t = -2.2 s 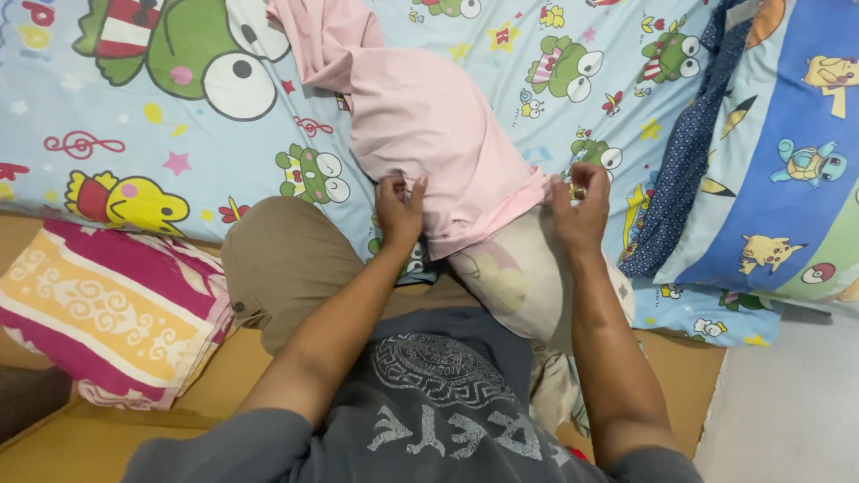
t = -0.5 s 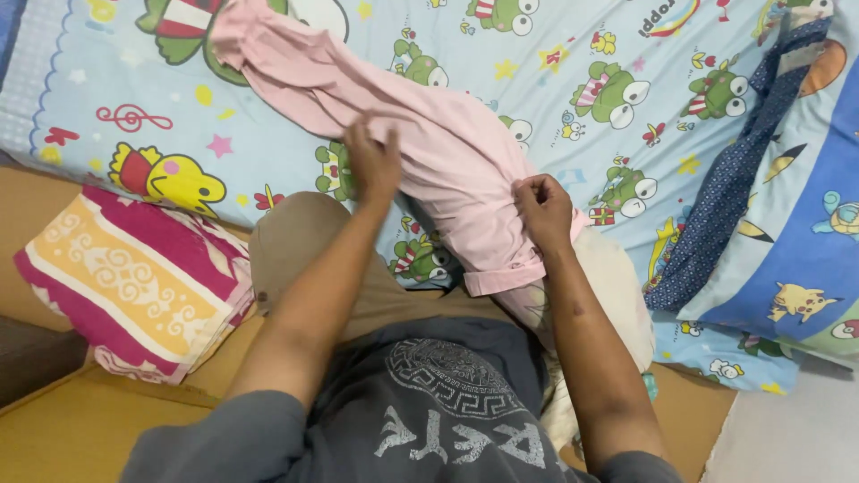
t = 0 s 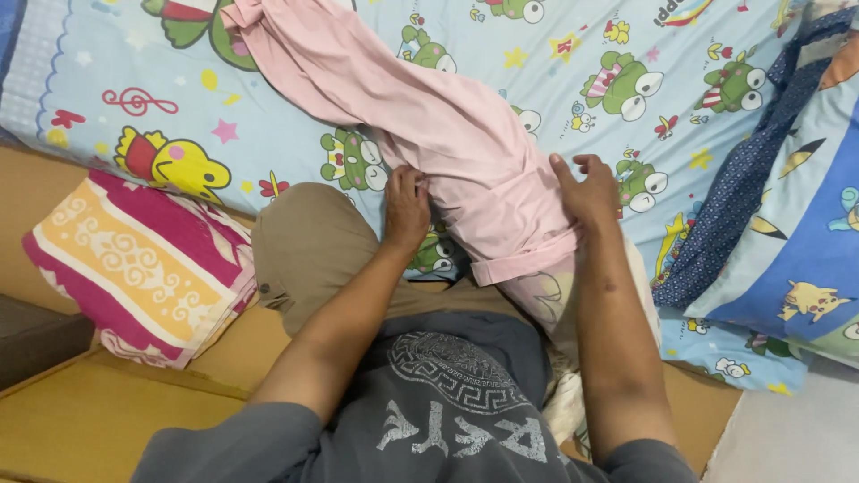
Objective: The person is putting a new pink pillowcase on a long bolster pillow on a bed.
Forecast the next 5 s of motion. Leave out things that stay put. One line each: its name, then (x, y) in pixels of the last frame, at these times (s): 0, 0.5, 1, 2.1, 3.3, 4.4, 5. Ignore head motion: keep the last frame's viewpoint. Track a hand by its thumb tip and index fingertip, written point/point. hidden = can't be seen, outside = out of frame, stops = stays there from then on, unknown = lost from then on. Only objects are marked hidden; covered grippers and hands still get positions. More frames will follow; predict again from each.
pink pillowcase: (436, 134) (451, 140) (473, 138) (429, 148) (436, 137) (494, 104) (501, 91)
white bolster pillow with pink patches: (564, 295) (555, 305) (559, 293) (594, 288) (604, 277) (556, 300) (577, 282)
left hand: (424, 185)/(419, 175) (411, 187)/(412, 178) (444, 178)/(446, 189) (514, 198)/(508, 205) (418, 172)/(414, 170) (469, 194)/(444, 159) (500, 178)/(491, 166)
right hand: (556, 160)/(576, 162) (577, 190)/(571, 196) (590, 178)/(583, 183) (553, 220)/(531, 201) (497, 260)/(536, 212) (600, 186)/(585, 176) (520, 235)/(592, 190)

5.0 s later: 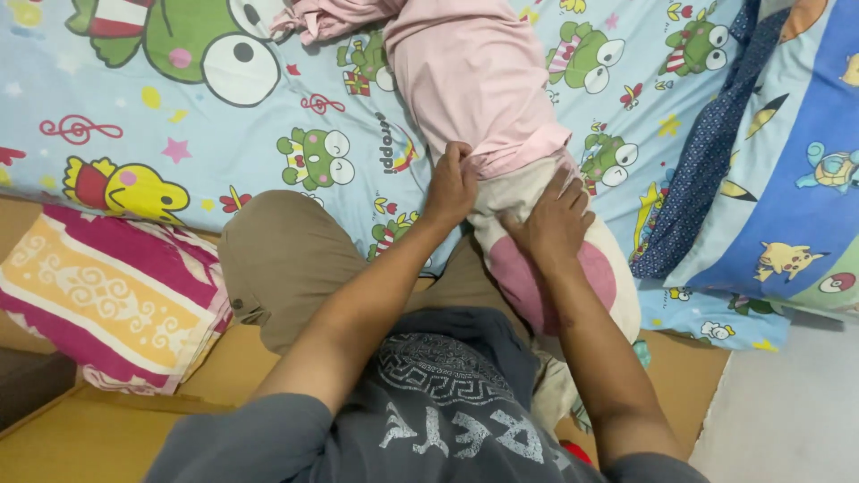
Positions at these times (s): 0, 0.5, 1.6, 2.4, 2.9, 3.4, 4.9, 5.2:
pink pillowcase: (470, 78) (468, 73) (473, 87) (456, 90) (426, 90) (426, 104) (459, 141) (431, 136)
white bolster pillow with pink patches: (564, 262) (538, 261) (509, 266) (498, 286) (488, 291) (497, 296) (531, 333) (523, 340)
left hand: (478, 165)/(467, 154) (473, 162)/(452, 127) (441, 174)/(448, 155) (453, 176)/(435, 180) (441, 133)/(438, 143) (425, 168)/(425, 167) (397, 137)/(408, 137) (375, 141)/(407, 127)
right hand: (503, 220)/(569, 168) (559, 177)/(556, 175) (553, 154)/(562, 153) (500, 184)/(502, 154) (462, 208)/(461, 187) (473, 164)/(477, 163) (500, 243)/(536, 247) (512, 275)/(554, 254)

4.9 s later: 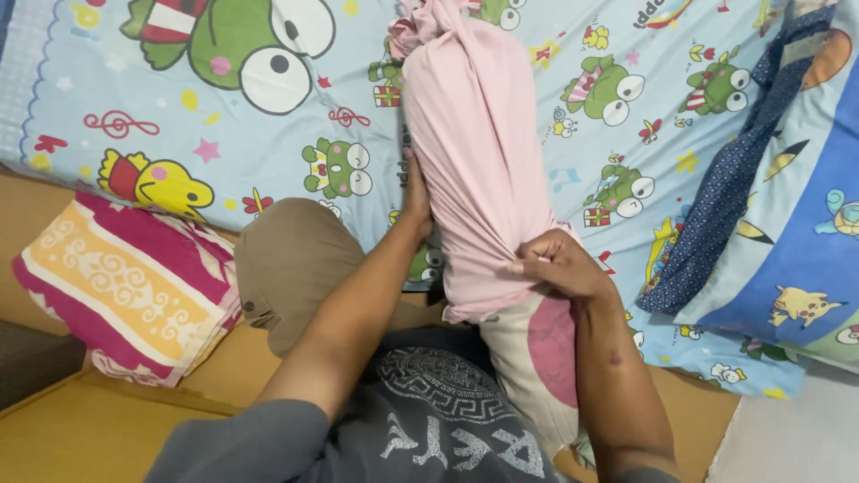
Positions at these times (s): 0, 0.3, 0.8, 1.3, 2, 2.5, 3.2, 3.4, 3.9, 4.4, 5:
pink pillowcase: (476, 161) (451, 154) (458, 149) (465, 143) (475, 147) (450, 142) (406, 158) (404, 151) (395, 179) (395, 167) (451, 141)
white bolster pillow with pink patches: (537, 356) (529, 362) (525, 325) (535, 322) (536, 328) (530, 330) (552, 313) (550, 313) (555, 309) (551, 309) (536, 303)
left hand: (415, 152)/(425, 152) (394, 156)/(426, 144) (419, 195)/(414, 176) (410, 168)/(409, 162) (492, 223)/(477, 215) (484, 153)/(475, 152) (389, 127)/(383, 129) (413, 165)/(411, 164) (428, 136)/(405, 127) (469, 196)/(459, 187) (467, 174)/(444, 148)
right hand: (512, 263)/(547, 271) (525, 298)/(567, 280) (528, 178)/(548, 197) (555, 182)/(548, 181) (581, 193)/(575, 195) (544, 187)/(544, 192) (441, 226)/(466, 222) (437, 233)/(468, 233) (416, 261)/(439, 258) (416, 270)/(432, 263) (537, 194)/(552, 180)

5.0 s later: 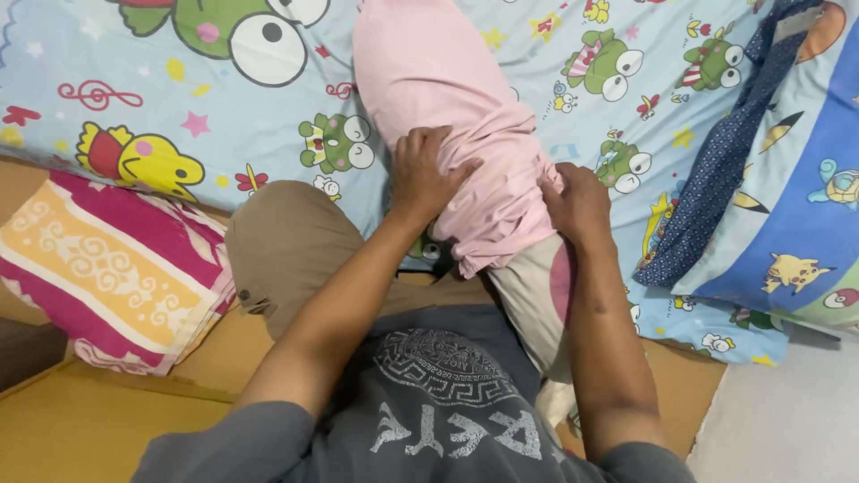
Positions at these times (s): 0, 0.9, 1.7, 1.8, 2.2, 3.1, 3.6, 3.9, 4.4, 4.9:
pink pillowcase: (456, 127) (474, 130) (477, 100) (475, 109) (524, 93) (500, 76) (477, 79) (477, 91) (490, 82) (528, 40)
white bolster pillow with pink patches: (540, 295) (542, 299) (586, 262) (581, 266) (625, 242) (536, 224) (492, 254) (493, 259) (505, 247) (579, 221)
left hand: (473, 162)/(450, 135) (485, 235)/(479, 239) (418, 180)/(413, 162) (413, 161)/(410, 146) (546, 232)/(535, 200) (524, 176)/(517, 145) (478, 166)/(490, 152) (465, 185)/(477, 171) (466, 167)/(459, 161) (536, 144)/(538, 118)
right hand: (543, 185)/(559, 170) (575, 144)/(574, 142) (452, 228)/(460, 199) (419, 277)/(424, 251) (524, 252)/(539, 238) (514, 244)/(554, 225) (477, 205)/(515, 187) (538, 180)/(541, 162) (561, 192)/(552, 202) (627, 164)/(616, 156)

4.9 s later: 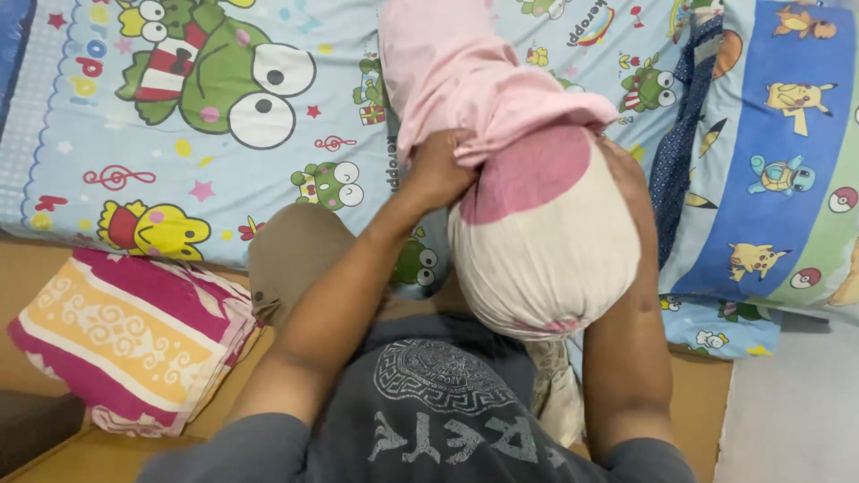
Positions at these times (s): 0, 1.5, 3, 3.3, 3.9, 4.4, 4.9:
pink pillowcase: (463, 81) (442, 144) (457, 166) (475, 175) (492, 167) (472, 165) (407, 148)
white bolster pillow with pink patches: (540, 228) (493, 267) (500, 306) hidden hidden hidden hidden
left hand: (482, 163)/(480, 142) (478, 275)/(463, 276) (486, 272)/(485, 261) (568, 314)/(559, 302) (432, 121)/(380, 122) (417, 122)/(413, 147) (417, 124)/(405, 118)
right hand: (575, 172)/(567, 167) (478, 219)/(506, 197) (551, 281)/(549, 273) (538, 337)/(542, 309) (566, 277)/(614, 279) (575, 243)/(610, 235) (564, 186)/(587, 197)

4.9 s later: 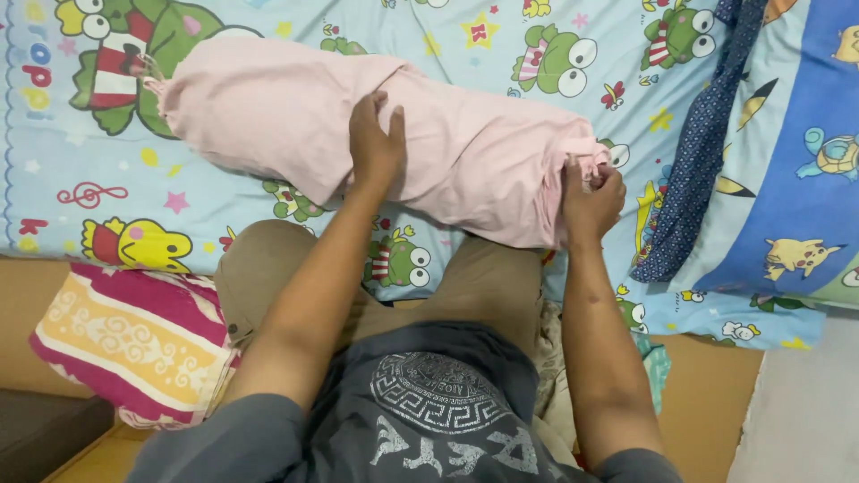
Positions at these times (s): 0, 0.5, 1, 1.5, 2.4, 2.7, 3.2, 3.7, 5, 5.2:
pink pillowcase: (389, 134) (399, 133) (398, 133) (398, 123) (402, 128) (394, 128) (402, 136) (367, 125) (337, 140) (338, 143)
white bolster pillow with pink patches: hidden hidden hidden hidden (587, 216) (583, 213) hidden hidden (506, 245) (505, 252)
left hand: (396, 108)/(383, 101) (445, 165)/(409, 121) (403, 172)/(422, 129) (431, 183)/(436, 135) (563, 212)/(540, 184) (561, 198)/(550, 205) (462, 190)/(481, 150) (423, 164)/(426, 166) (496, 202)/(489, 219) (504, 202)/(501, 219)
right hand: (568, 162)/(596, 171) (630, 176)/(631, 179) (559, 253)/(575, 240) (621, 192)/(590, 189) (502, 230)/(512, 212) (588, 224)/(576, 221) (667, 178)/(659, 187) (515, 191)/(535, 190) (505, 262)/(508, 250) (509, 247)/(528, 224)

